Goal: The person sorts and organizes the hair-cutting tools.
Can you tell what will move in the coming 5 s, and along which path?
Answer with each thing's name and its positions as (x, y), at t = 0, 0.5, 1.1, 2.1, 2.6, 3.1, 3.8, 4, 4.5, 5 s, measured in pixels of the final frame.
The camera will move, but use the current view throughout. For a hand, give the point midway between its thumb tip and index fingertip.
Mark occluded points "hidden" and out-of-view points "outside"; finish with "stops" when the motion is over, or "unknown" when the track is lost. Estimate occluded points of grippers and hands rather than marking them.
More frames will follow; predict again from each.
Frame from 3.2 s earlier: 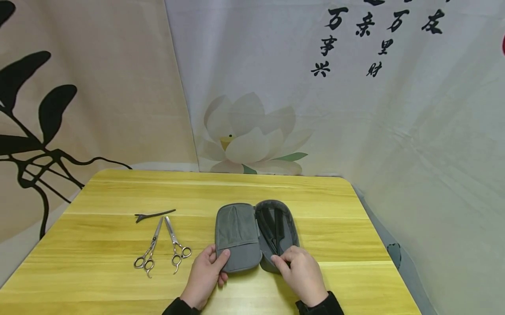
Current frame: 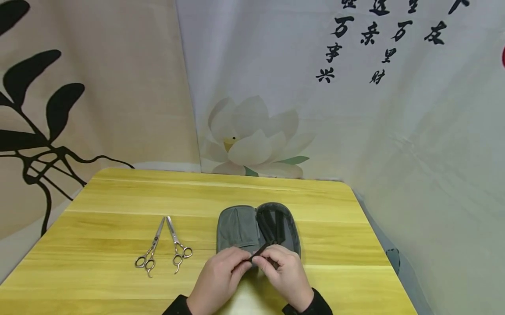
black hair clip: (255, 255) (283, 239) (295, 233) (290, 245) stops
left hand: (249, 262) (228, 240) (222, 243) (223, 244) (223, 245) (223, 244) (218, 242) (217, 242) (204, 235) (189, 250)
right hand: (253, 261) (278, 243) (294, 230) (281, 250) stops

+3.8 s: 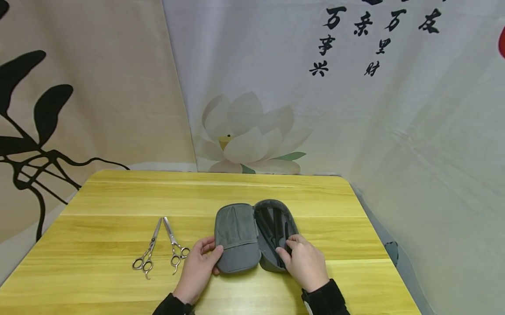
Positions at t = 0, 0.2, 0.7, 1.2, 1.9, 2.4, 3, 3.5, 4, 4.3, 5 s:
silver thinning scissors: (173, 242) (173, 242) (173, 242) (171, 239) (177, 244) (188, 259) (191, 257) (223, 247) (232, 253) (234, 252) (240, 246)
left hand: (216, 241) (215, 241) (201, 235) (187, 251) (190, 259) (184, 258) (192, 246) (211, 241) (223, 248) (225, 248) (221, 242)
right hand: (278, 246) (279, 246) (279, 245) (279, 246) (279, 247) (278, 247) (279, 242) (254, 255) (253, 256) (255, 258) (262, 251)

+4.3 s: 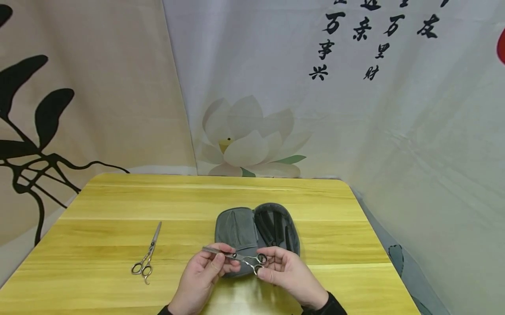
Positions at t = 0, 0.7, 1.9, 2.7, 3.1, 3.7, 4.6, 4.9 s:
silver thinning scissors: (234, 255) (240, 249) (260, 246) (247, 259) (245, 258) (259, 248) stops
gray zippered tool case: (256, 241) (256, 241) (246, 233) (245, 231) stops
left hand: (225, 252) (221, 246) (209, 244) stops
right hand: (255, 262) (263, 255) (272, 245) (248, 285) (246, 281) (271, 247) (276, 250) (273, 252)

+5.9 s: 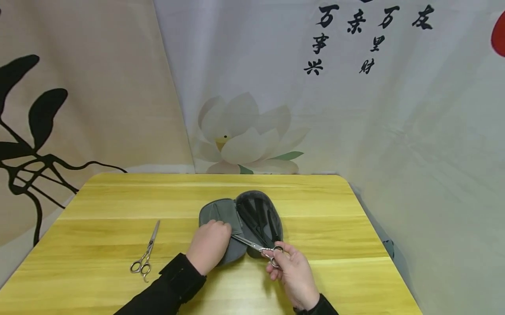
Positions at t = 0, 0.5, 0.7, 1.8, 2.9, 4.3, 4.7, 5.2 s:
silver thinning scissors: (256, 247) (248, 247) (246, 247) (241, 243) (238, 240) stops
gray zippered tool case: (241, 227) (243, 230) (243, 231) (243, 232) (244, 234) (248, 239) stops
left hand: (224, 235) (228, 241) (225, 240) (220, 247) (222, 252) stops
right hand: (272, 247) (263, 250) (258, 253) (250, 265) (242, 264) (246, 263) stops

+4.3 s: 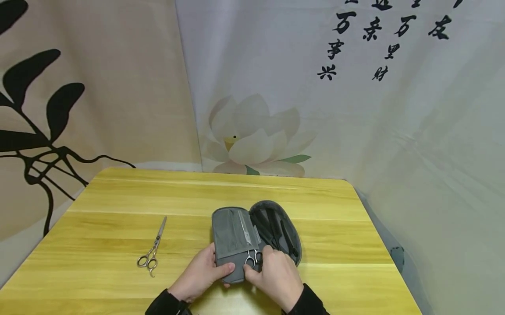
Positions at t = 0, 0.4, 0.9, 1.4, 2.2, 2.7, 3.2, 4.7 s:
silver thinning scissors: (249, 241) (248, 241) (246, 240) (244, 241) (245, 246) (246, 246) (236, 225) (236, 225)
silver pointed cutting scissors: (157, 242) (157, 242) (157, 242) (157, 242) (158, 242) (162, 245) (193, 217) (250, 243)
left hand: (231, 255) (231, 255) (229, 256) (228, 257) (157, 246) (158, 251) (194, 218) (220, 246)
right hand: (252, 264) (251, 259) (254, 261) (252, 258) (261, 252) (260, 252) (253, 256) (261, 247)

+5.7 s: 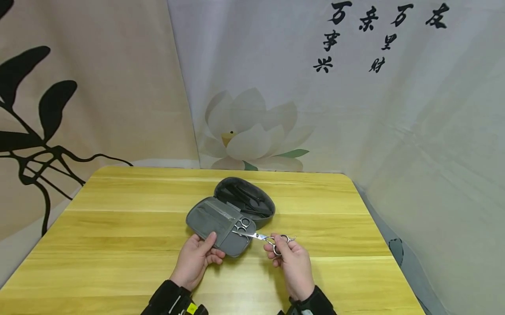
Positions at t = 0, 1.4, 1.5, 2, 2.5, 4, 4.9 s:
silver pointed cutting scissors: (261, 237) (231, 245) (233, 246) (235, 242) (231, 244) (224, 244) (221, 243)
gray zippered tool case: (233, 215) (234, 217) (235, 218) (235, 218) (235, 219) (238, 222) (236, 225)
left hand: (212, 233) (219, 240) (220, 242) (214, 248) (218, 246) (218, 244) (230, 260)
right hand: (269, 236) (252, 255) (255, 254) (256, 250) (253, 254) (249, 253) (241, 260)

